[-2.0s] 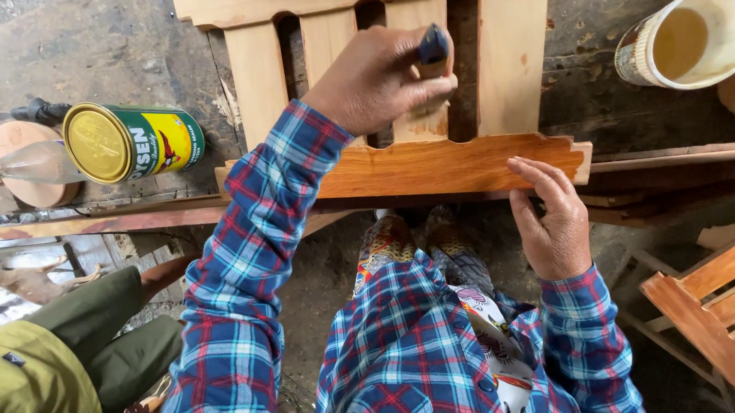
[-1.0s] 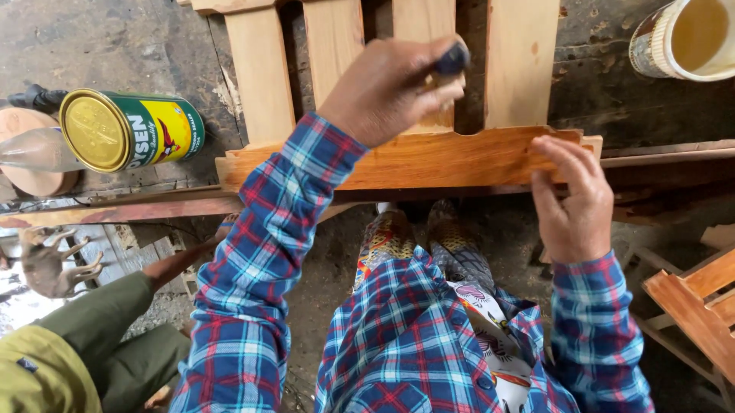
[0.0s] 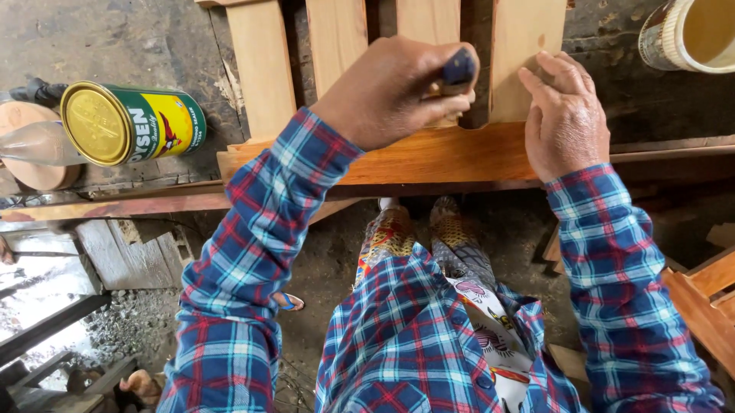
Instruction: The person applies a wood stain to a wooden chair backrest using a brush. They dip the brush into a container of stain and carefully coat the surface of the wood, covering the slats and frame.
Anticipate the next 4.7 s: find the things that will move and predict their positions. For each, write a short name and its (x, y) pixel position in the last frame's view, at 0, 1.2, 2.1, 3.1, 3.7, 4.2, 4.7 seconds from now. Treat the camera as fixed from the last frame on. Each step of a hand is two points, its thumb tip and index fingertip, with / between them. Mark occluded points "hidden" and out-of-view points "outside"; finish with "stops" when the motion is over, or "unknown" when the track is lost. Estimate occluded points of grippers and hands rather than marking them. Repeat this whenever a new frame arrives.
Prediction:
paintbrush with blue and yellow handle: (452, 83) (420, 20) (445, 43) (435, 129) (428, 51) (452, 71) (395, 83)
left hand: (472, 102)/(454, 89) (445, 31)/(423, 34) (439, 51)/(468, 25) (436, 124)/(448, 116) (449, 64)/(435, 61) (480, 92)/(464, 80) (424, 104)/(414, 95)

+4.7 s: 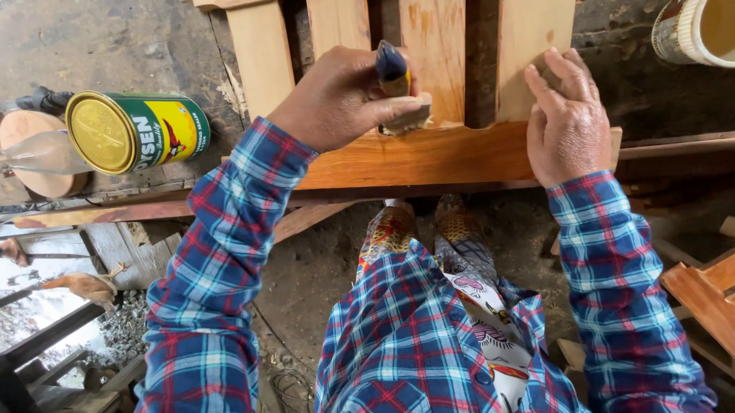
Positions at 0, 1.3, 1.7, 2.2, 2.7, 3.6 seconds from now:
paintbrush with blue and yellow handle: (397, 88) (414, 84) (444, 97) (430, 13) (460, 30) (457, 68)
left hand: (427, 109)/(417, 99) (437, 107)/(425, 100) (466, 106)/(458, 93) (466, 31)/(453, 3) (483, 53)/(456, 40) (487, 81)/(469, 76)

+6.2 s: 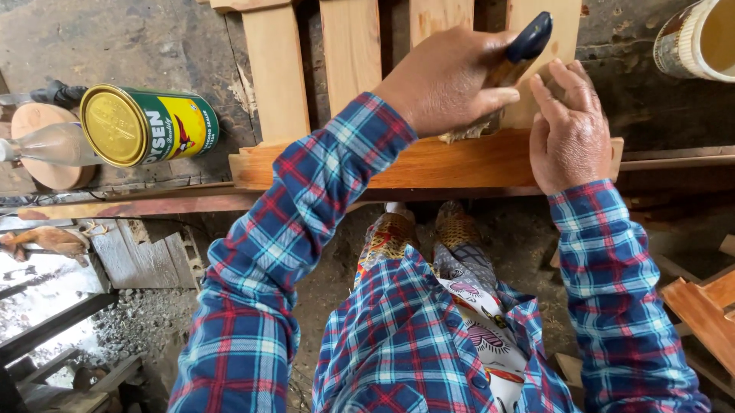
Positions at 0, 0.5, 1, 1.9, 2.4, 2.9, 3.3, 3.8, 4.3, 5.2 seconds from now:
paintbrush with blue and yellow handle: (501, 78) (476, 52) (457, 63) (424, 82) (465, 45) outside outside (441, 55) (456, 61) (470, 60)
left hand: (511, 93)/(540, 36) (493, 70)/(485, 38) unknown

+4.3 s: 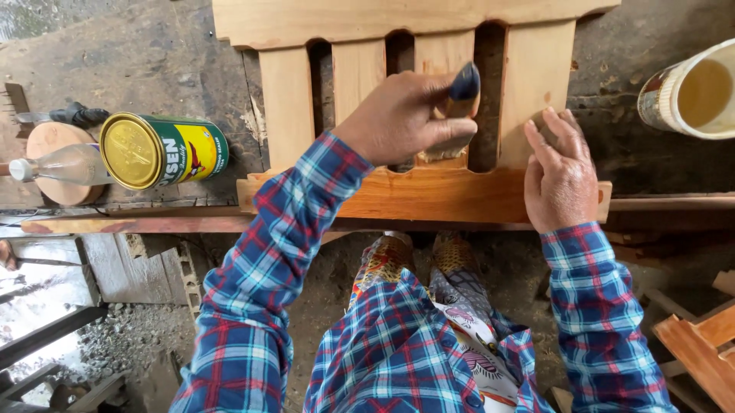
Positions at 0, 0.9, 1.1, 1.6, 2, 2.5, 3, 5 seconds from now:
paintbrush with blue and yellow handle: (456, 108) (468, 107) (452, 102) (453, 86) (454, 51) (449, 152) (439, 68) (470, 12)
left hand: (473, 122)/(461, 111) (473, 111)/(489, 84) (472, 124)/(465, 108) (460, 85)/(463, 82) (479, 63)/(478, 45) (459, 157)/(474, 132) (461, 81)/(451, 74) (490, 27)/(488, 7)

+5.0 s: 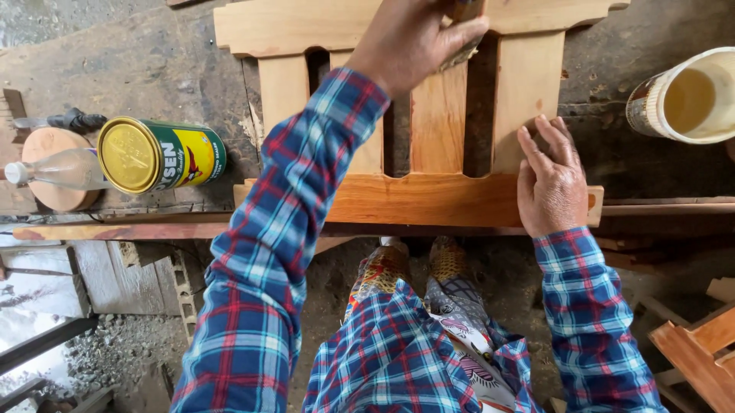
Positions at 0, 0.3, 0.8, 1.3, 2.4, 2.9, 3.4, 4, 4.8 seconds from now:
paintbrush with blue and yellow handle: (463, 23) (452, 101) (453, 55) (450, 23) (488, 34) outside outside outside outside
left hand: (482, 38)/(480, 19) (466, 117)/(457, 112) (475, 76)/(464, 66) (479, 21)/(465, 18) (517, 39)/(512, 27) outside outside outside outside
right hand: (532, 161)/(521, 130) (533, 161)/(520, 131) (533, 160)/(520, 130) (531, 160)/(522, 130) (599, 187)/(618, 161) (620, 151)/outside (626, 112)/outside (645, 105)/(734, 93) (668, 94)/outside

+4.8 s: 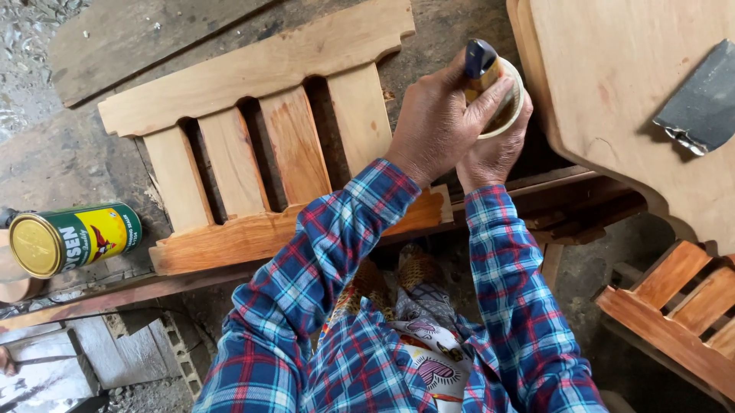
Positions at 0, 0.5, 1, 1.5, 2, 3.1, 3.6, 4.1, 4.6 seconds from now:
paintbrush with blue and yellow handle: (487, 78) (489, 78) (501, 98) (487, 87) (474, 77) (516, 110) (471, 68) (459, 96) (424, 102)
white cup of wood stain: (490, 102) (489, 104) (481, 102) (488, 100) (484, 102) (476, 96) (480, 100) (485, 96) (485, 92)
left hand: (508, 88)/(490, 75) (509, 93)/(495, 66) (502, 102)/(503, 79) (509, 92)/(493, 80) (498, 82)/(482, 68) (500, 98)/(521, 101) (493, 75)/(485, 59) (476, 102)/(468, 89) (434, 99)/(429, 94)
right hand: (464, 98)/(511, 81) (463, 100)/(511, 82) (497, 100)/(497, 87) (477, 97)/(507, 87) (443, 111)/(509, 86) (493, 107)/(497, 93) (445, 108)/(512, 89) (454, 102)/(510, 88) (441, 106)/(511, 85)

